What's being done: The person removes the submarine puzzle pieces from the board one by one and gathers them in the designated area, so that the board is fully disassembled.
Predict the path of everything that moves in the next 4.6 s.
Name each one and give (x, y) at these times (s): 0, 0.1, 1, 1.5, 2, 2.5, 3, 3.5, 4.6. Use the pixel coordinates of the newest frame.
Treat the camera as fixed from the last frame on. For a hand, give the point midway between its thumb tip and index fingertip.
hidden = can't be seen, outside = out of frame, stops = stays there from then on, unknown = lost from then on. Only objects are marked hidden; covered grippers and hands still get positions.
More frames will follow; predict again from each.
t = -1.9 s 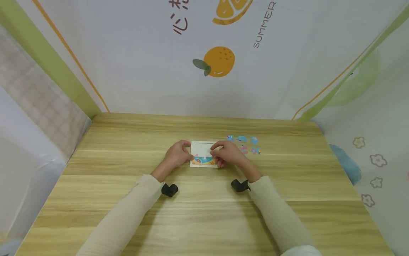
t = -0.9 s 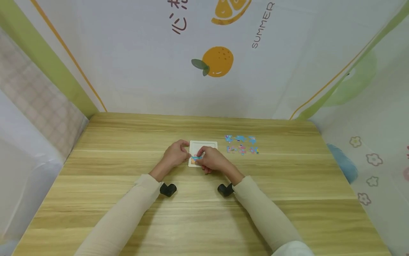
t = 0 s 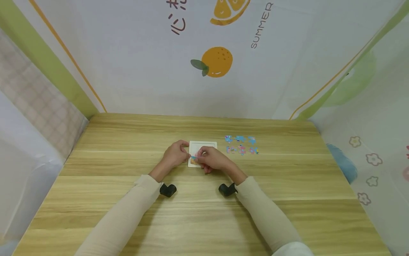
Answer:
orange and blue corner puzzle piece: (194, 159) (195, 159) (225, 161) (231, 162) (231, 163) hidden hidden hidden hidden
blue edge puzzle piece: (203, 160) (203, 160) (203, 160) (203, 160) (203, 160) (203, 160) (203, 160) (202, 160) (228, 156)
right hand: (194, 160) (195, 160) (224, 159) (229, 162) (230, 160) (216, 155) (201, 160) (201, 162) (229, 155)

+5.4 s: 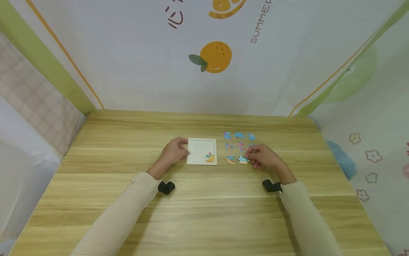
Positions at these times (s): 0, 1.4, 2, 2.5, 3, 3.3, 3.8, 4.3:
yellow-orange corner puzzle piece with pink tab: (210, 158) (210, 158) (210, 158) (210, 158) (211, 155) (223, 150) (248, 154) (256, 160)
right hand: (243, 158) (229, 153) (210, 157) (208, 160) (211, 158) (223, 152) (246, 151) (254, 156)

